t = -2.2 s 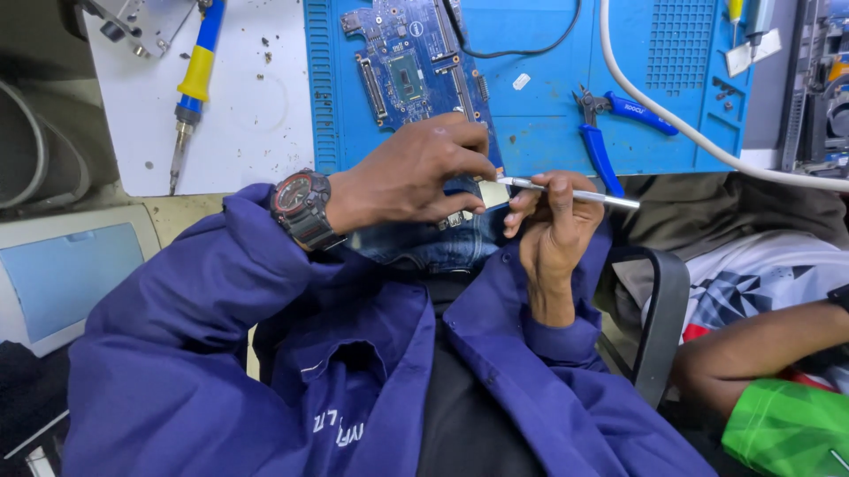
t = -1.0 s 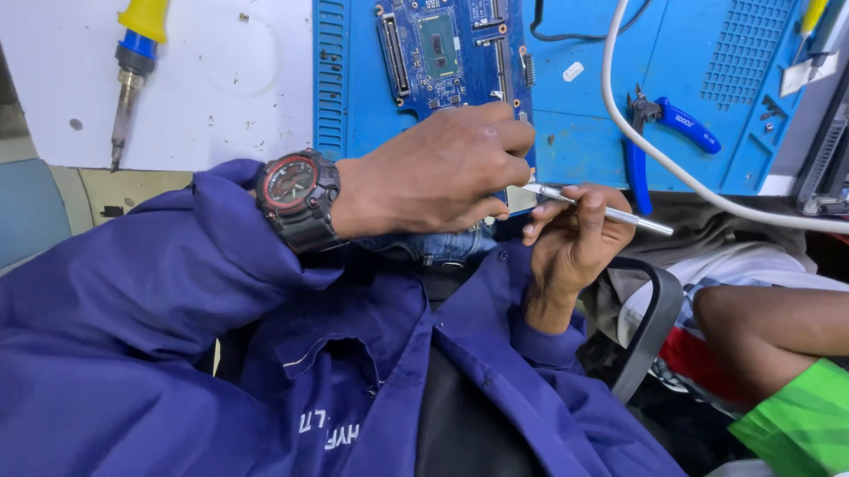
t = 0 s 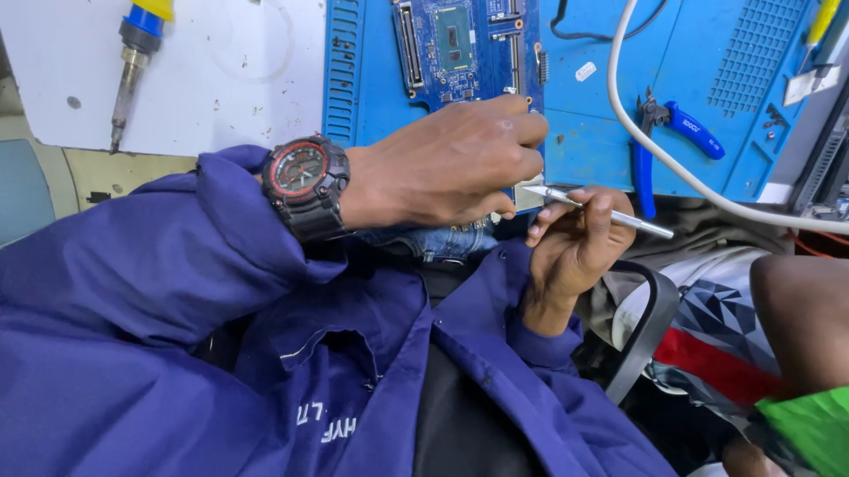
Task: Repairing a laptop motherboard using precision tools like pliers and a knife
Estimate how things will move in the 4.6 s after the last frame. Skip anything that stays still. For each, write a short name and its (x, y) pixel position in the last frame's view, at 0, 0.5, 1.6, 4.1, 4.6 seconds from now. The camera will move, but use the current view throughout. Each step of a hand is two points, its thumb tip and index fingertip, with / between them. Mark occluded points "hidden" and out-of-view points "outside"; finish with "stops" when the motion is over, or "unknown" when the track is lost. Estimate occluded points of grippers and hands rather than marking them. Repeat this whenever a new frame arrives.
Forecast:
blue laptop motherboard: (472, 56) (472, 61) (474, 62) (486, 53) (489, 52)
left hand: (506, 212)/(499, 183) (505, 217)/(497, 186) (514, 214)/(498, 184) (533, 181)/(518, 182) (528, 178)/(524, 177)

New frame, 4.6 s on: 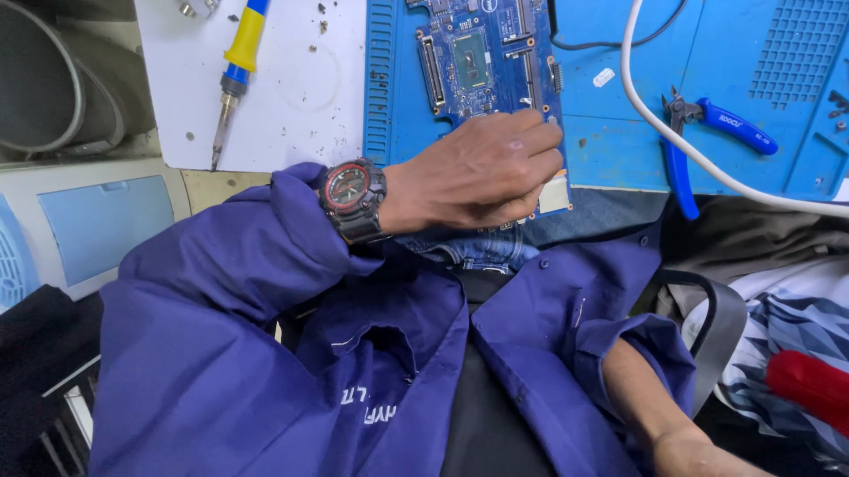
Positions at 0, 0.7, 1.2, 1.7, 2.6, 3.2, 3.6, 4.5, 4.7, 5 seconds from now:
silver precision craft knife: hidden (717, 313) (687, 277) (679, 283) (587, 237) (569, 236) (565, 235) stops
blue laptop motherboard: (491, 72) (493, 77) (522, 84) (513, 89) (520, 87) (500, 88) (497, 85) (467, 94) (466, 90) (468, 86)
left hand: (534, 180)/(532, 180) (535, 182)/(534, 172) (574, 192)/(549, 204) (538, 189)/(546, 200) (561, 189)/(555, 199) (568, 180)/(563, 179) (582, 186)/(559, 175) (561, 167)/(548, 182) (553, 166)/(543, 184) (559, 166)/(543, 183)

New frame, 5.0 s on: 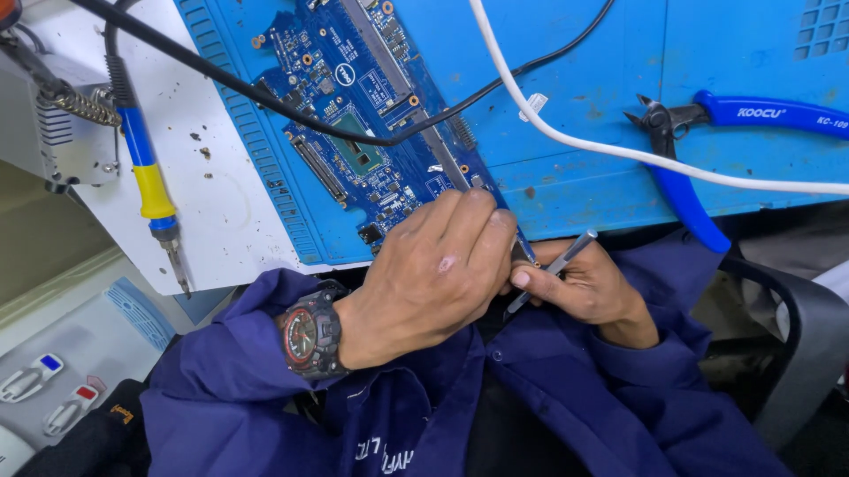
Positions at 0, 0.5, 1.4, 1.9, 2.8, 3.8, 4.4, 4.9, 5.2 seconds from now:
silver precision craft knife: (552, 270) (552, 268) (551, 274) (552, 272) (551, 270) (595, 347) (772, 393) (724, 345) (752, 357)
blue laptop motherboard: (379, 136) (376, 137) (373, 140) (374, 137) (376, 135) (366, 155) (382, 136) stops
left hand: (502, 227)/(492, 245) (503, 229)/(500, 229) (544, 240)/(520, 232) (527, 228)/(510, 229) (509, 231)/(499, 228) (453, 312)/(452, 297) (566, 186)/(569, 204) (537, 155)/(530, 186) (476, 138)/(484, 175)
right hand: (515, 273)/(536, 299) (518, 270)/(534, 298) (519, 274)/(513, 294) (519, 272)/(525, 297) (518, 270)/(508, 289) (556, 358)/(540, 342) (767, 365)/(714, 351) (719, 316)/(678, 315) (688, 319)/(716, 305)

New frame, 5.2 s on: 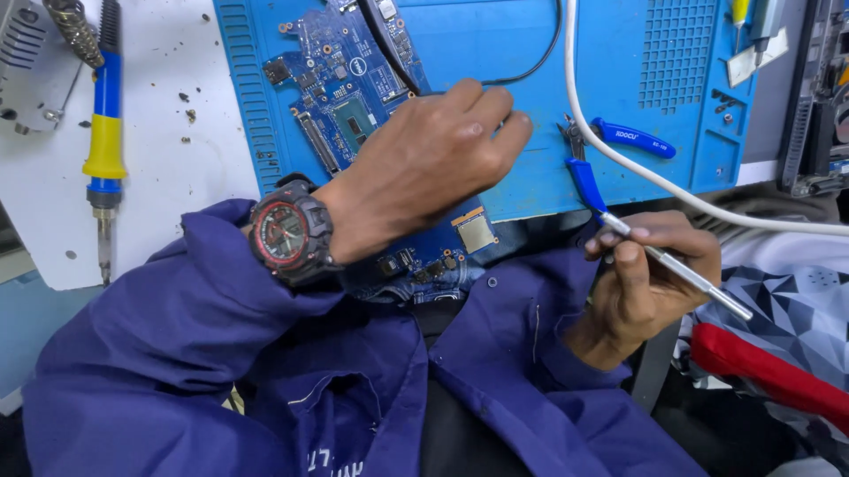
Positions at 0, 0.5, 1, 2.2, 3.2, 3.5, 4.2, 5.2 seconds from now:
silver precision craft knife: (669, 261) (598, 220) (603, 213) (558, 179) (558, 179) (561, 175) (547, 181) (554, 188)
left hand: (478, 119)/(486, 144) (484, 143)/(487, 141) (491, 147)/(511, 127) (500, 128)/(504, 108) (495, 147)/(500, 116) (498, 133)/(500, 107) (496, 115)/(490, 100) (494, 119)/(497, 95)
right hand: (630, 241)/(640, 236) (570, 192)/(572, 179) (574, 181)/(583, 169) (538, 137)/(535, 128) (539, 136)/(537, 128) (540, 135)/(539, 126) (529, 139)/(528, 128) (534, 149)/(531, 141)

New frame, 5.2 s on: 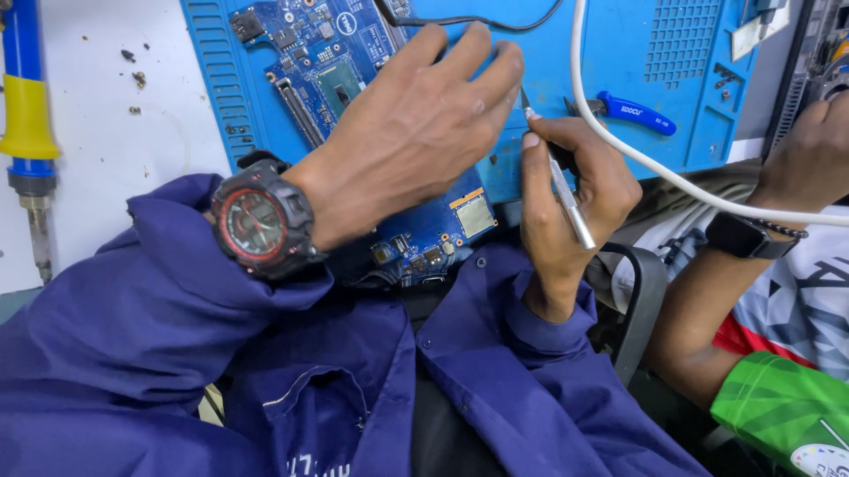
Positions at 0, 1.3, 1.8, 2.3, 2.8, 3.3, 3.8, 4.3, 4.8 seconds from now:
silver precision craft knife: (557, 176) (572, 165) (570, 165) (568, 170) (570, 174) (572, 184) (574, 189) (585, 187) (574, 170)
left hand: (493, 99)/(496, 71) (500, 87)/(496, 84) (499, 84)/(497, 81) (498, 84)/(489, 88) (497, 88)/(490, 88) (487, 86)/(485, 90) (486, 85)/(484, 87) (493, 93)/(501, 76) (500, 96)/(510, 73)
right hand: (537, 134)/(533, 125) (547, 127)/(545, 119) (545, 125)/(542, 121) (545, 126)/(541, 126) (544, 133)/(543, 130) (545, 144)/(543, 140) (547, 153)/(545, 150) (560, 149)/(556, 145) (551, 131)/(545, 126)

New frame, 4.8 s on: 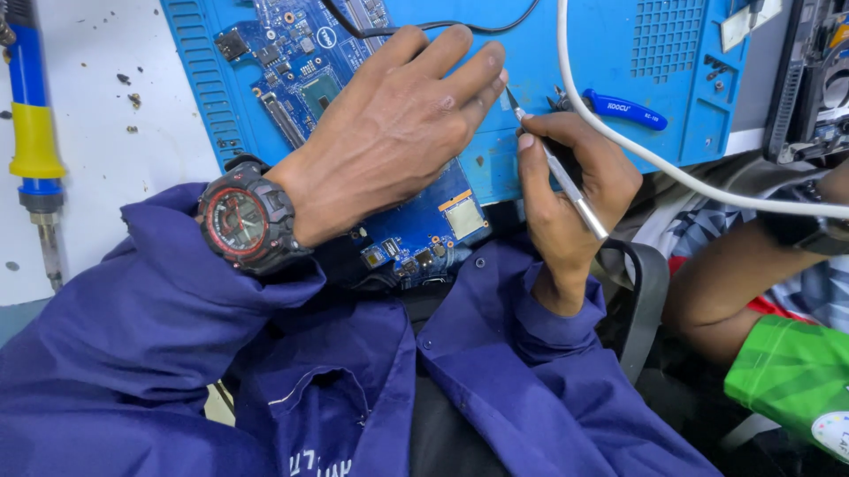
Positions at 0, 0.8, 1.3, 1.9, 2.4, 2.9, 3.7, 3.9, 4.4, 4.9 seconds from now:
silver precision craft knife: (557, 170) (553, 185) (570, 196) (557, 160) (550, 160) (552, 164) (566, 178) (553, 162) (545, 159) (546, 183)
left hand: (481, 100)/(490, 77) (466, 97)/(477, 84) (474, 97)/(488, 74) (467, 103)/(482, 83) (471, 98)/(479, 83) (469, 99)/(475, 86) (467, 100)/(466, 91) (469, 101)/(476, 81) (465, 100)/(471, 82) (462, 103)/(471, 89)
right hand: (532, 132)/(526, 127) (529, 147)/(521, 150) (543, 157)/(536, 156) (533, 124)/(527, 117) (528, 123)/(521, 119) (527, 128)/(520, 127) (541, 138)/(533, 134) (529, 128)/(523, 120) (522, 126)/(514, 125) (528, 143)/(519, 143)

